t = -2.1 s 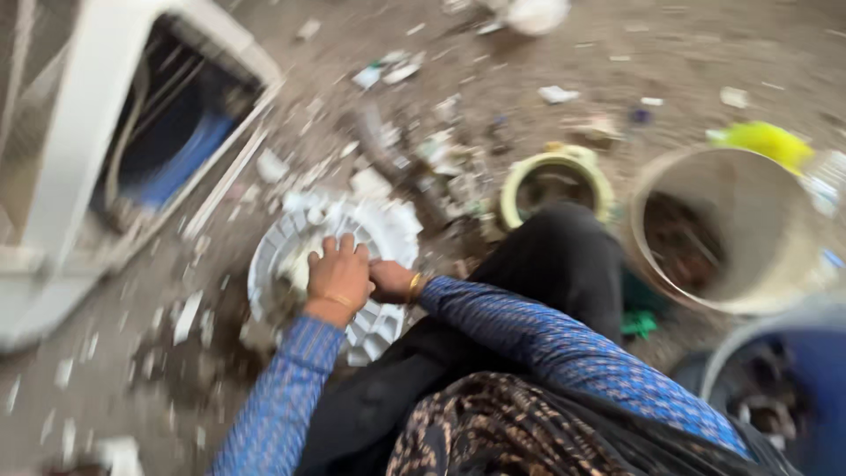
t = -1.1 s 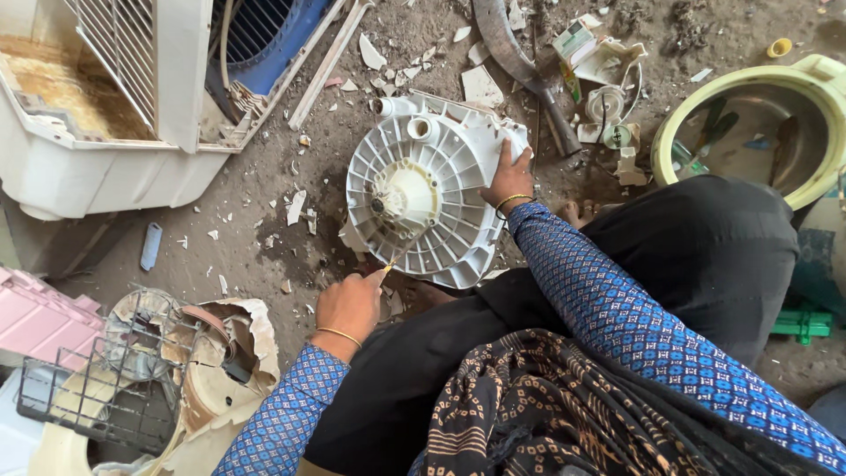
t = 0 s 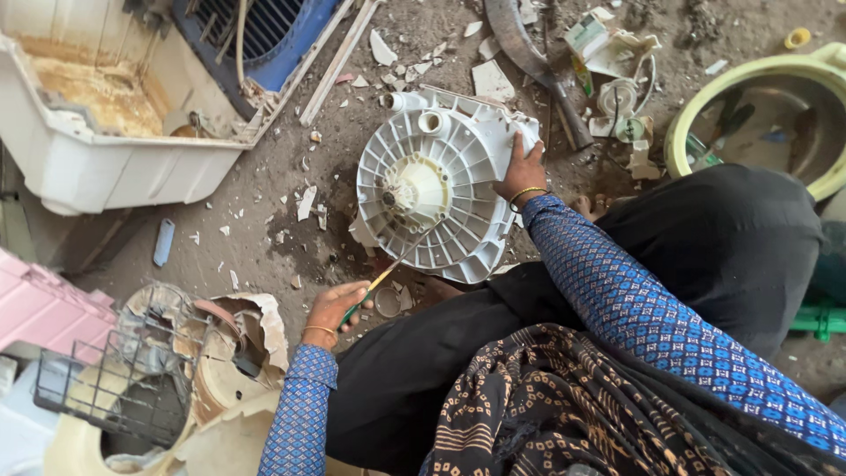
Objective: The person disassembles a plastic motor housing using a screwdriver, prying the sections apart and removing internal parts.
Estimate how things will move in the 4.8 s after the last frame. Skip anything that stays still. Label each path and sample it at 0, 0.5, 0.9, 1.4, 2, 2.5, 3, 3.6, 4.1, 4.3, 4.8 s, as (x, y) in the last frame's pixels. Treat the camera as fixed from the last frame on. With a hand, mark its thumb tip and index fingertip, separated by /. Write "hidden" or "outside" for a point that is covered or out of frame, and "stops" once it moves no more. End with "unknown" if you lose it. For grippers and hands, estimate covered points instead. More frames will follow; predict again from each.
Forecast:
white ribbed plastic motor housing: (439, 185) (437, 186) (437, 187) (433, 177) (432, 182) (426, 176) (422, 180) (417, 168) (420, 173) stops
green-handled screwdriver: (371, 287) (376, 279) (378, 279) (397, 246) (398, 258) (397, 269) (403, 251) (410, 253) (402, 239) (407, 251) (402, 245)
left hand: (362, 293)/(367, 285) (370, 289)/(372, 279) (375, 291)/(376, 275) (387, 267)/(392, 251) (401, 268)/(401, 256) (387, 286)/(393, 266) (398, 265)/(400, 249) (396, 278)/(397, 261) (391, 256)/(395, 245) (403, 269)/(403, 264) (393, 255)/(396, 243)
right hand: (495, 188)/(523, 130) (495, 189)/(524, 129) (495, 190)/(524, 131) (483, 187)/(522, 133) (484, 184)/(523, 127) (484, 227)/(470, 159) (485, 223)/(472, 153) (486, 222)/(474, 148) stops

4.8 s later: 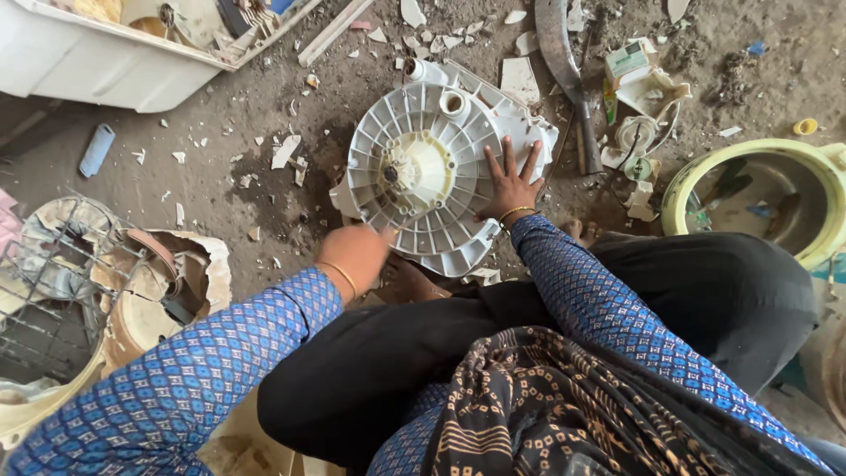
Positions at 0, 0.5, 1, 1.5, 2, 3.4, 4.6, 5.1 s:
left hand: (378, 243)/(384, 230) (375, 255)/(380, 241) (379, 249)/(390, 234) (388, 243)/(381, 228) (393, 248)/(391, 247) (381, 258)/(383, 250) (372, 248)/(380, 231) (387, 222)/(385, 221)

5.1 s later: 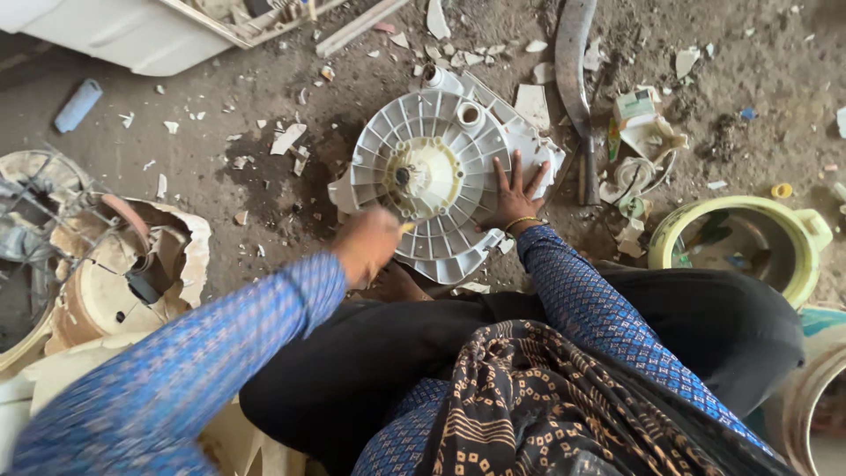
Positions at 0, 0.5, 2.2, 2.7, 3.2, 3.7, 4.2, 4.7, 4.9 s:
white ribbed plastic motor housing: (439, 176) (478, 208) stops
green-handled screwdriver: (400, 229) hidden hidden hidden hidden (431, 189) (426, 174) (443, 185) (427, 161)
left hand: (395, 226)/(391, 226) (395, 160)/(401, 157) unknown
right hand: (477, 234)/(495, 161) (389, 246)/(399, 190) (428, 185)/(419, 155) (429, 181)/(422, 158) (422, 190)/(418, 173) (433, 202)/(431, 182) (425, 197)/(431, 173) (428, 205)/(435, 164) (426, 191)/(436, 163)

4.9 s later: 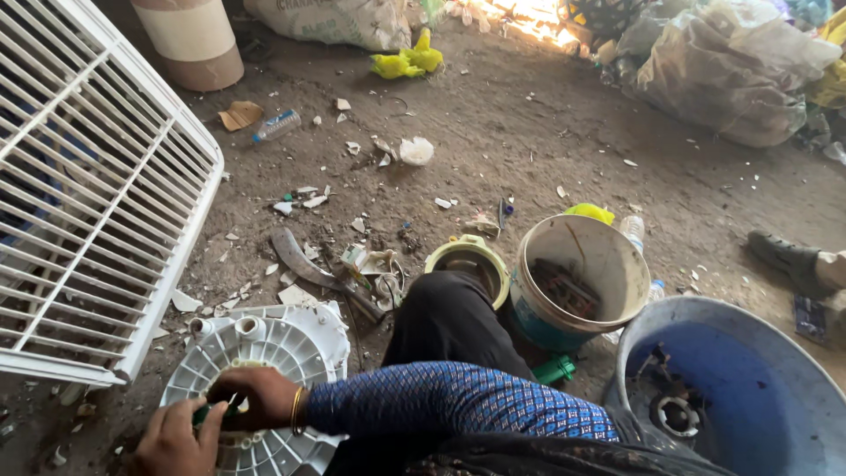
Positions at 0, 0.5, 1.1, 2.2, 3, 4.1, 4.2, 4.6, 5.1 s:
green-handled screwdriver: (211, 411) (209, 414) (207, 418) (226, 414) (228, 406) (264, 391) stops
left hand: (221, 413)/(201, 409) (226, 421)/(214, 405) (210, 420)/(192, 408) (221, 419)/(208, 397) (247, 406)/(218, 396) (278, 436)/(278, 441) (277, 437)/(278, 442) (284, 425)/(285, 431) (286, 417)/(284, 429)
right hand: (225, 431)/(220, 404) (247, 427)/(213, 398) (223, 431)/(196, 412) (241, 424)/(226, 408) (237, 426)/(224, 412) (266, 402)/(264, 392) (269, 403)/(267, 391) (280, 395)/(269, 383) (274, 400)/(268, 389)

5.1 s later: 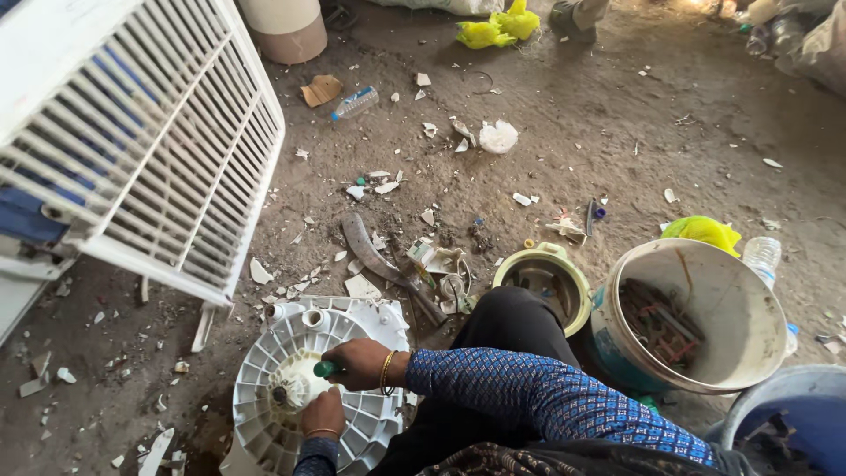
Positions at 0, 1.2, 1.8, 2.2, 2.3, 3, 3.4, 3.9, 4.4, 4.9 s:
white ribbed plastic motor housing: (317, 381) (317, 381) (310, 375) (307, 381) (306, 385) (299, 401) (287, 401) (298, 385) (302, 382) (306, 382)
green-handled screwdriver: (326, 369) hidden (326, 382) (332, 365) (330, 364) (330, 362) (313, 376) (317, 447) (288, 446) (293, 447)
left hand: (338, 390)/(335, 400) (392, 289)/(385, 273) (304, 375)/(236, 389) (300, 378)/(268, 380) (303, 381)/(269, 378) (281, 414)/(259, 380) (313, 382)/(315, 359) (308, 458)/(313, 460) (281, 472)/(286, 459) outside/(288, 462)
right hand: (332, 382)/(327, 369) (351, 384)/(335, 374) (329, 397)/(322, 379) (329, 381)/(325, 366) (326, 377)/(325, 363) (325, 378)/(325, 364) (311, 396)/(304, 376) (357, 371)/(341, 340) (360, 372)/(347, 345) (359, 370)/(349, 345)

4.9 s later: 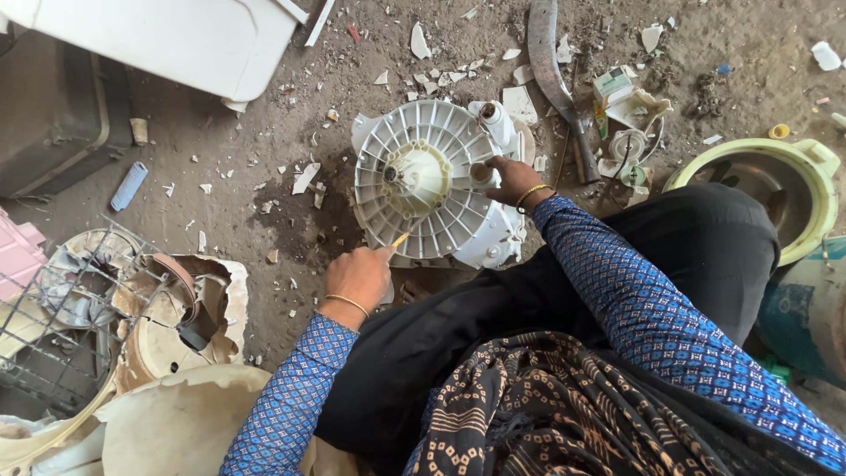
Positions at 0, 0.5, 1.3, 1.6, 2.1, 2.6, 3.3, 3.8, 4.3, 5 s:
green-handled screwdriver: (397, 242) (404, 253) (392, 222) (374, 230) hidden hidden hidden hidden hidden hidden
left hand: (383, 264)/(390, 250) (395, 274)/(398, 264) (378, 240)/(379, 235) (370, 236)/(374, 233) (383, 186)/(384, 179) (419, 227)/(426, 238) (387, 208)/(401, 209) (391, 202)/(408, 205) (414, 219)/(426, 214) (387, 194)/(405, 192)
right hand: (487, 195)/(490, 164) (483, 191)/(489, 166) (468, 180)/(478, 171) (468, 179)/(477, 171) (387, 244)/(381, 220) (395, 247)/(381, 230) (394, 233)/(391, 214) (380, 256)/(389, 215) (402, 246)/(389, 218) (393, 224)/(384, 205)

